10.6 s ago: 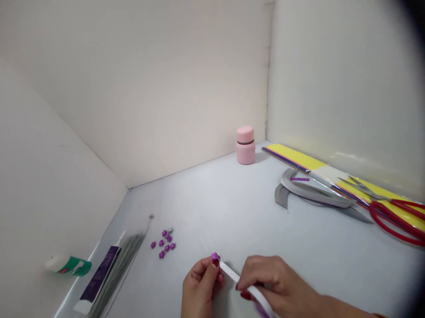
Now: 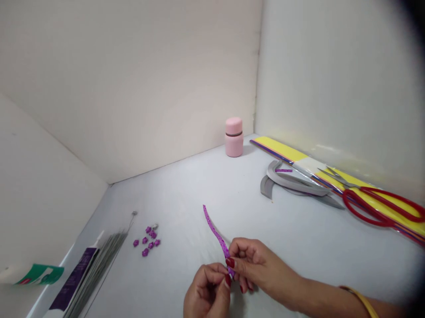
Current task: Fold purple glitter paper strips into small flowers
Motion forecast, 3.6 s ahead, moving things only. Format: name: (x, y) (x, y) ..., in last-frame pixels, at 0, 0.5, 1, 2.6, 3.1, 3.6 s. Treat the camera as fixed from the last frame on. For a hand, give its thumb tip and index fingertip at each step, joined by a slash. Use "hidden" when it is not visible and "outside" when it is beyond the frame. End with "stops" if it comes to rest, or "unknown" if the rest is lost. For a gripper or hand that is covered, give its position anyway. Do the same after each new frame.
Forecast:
purple glitter paper strip: (220, 240) (220, 241) (219, 241) (206, 252) (195, 259) (194, 264)
right hand: (223, 261)/(234, 266) (225, 259)/(231, 265) (224, 262)/(233, 265) (222, 285)/(231, 290) (231, 290)/(235, 306) (220, 286)/(229, 293)

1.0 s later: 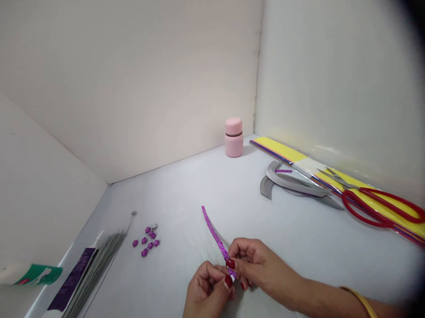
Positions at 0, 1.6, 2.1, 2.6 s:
purple glitter paper strip: (218, 241) (206, 252) (194, 260) (193, 265)
right hand: (224, 263)/(233, 265) (221, 285)/(231, 291) (231, 291)/(235, 306) (220, 286)/(229, 293)

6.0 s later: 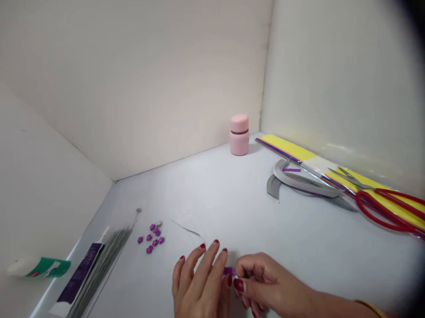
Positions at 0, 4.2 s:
purple glitter paper strip: (228, 271) (211, 261)
left hand: (215, 272)/(226, 256) (234, 273)/(236, 287)
right hand: (231, 285)/(243, 293) (231, 269)/(241, 281)

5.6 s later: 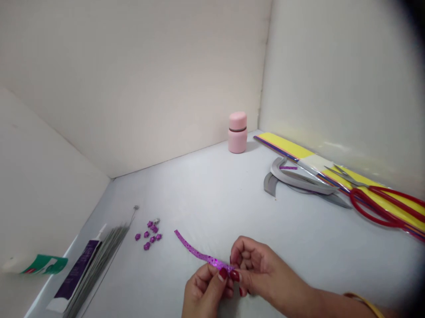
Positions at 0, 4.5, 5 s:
purple glitter paper strip: (207, 259) (227, 276) (229, 268)
right hand: (228, 275)/(235, 268) (232, 268)/(238, 282) (231, 267)/(234, 278)

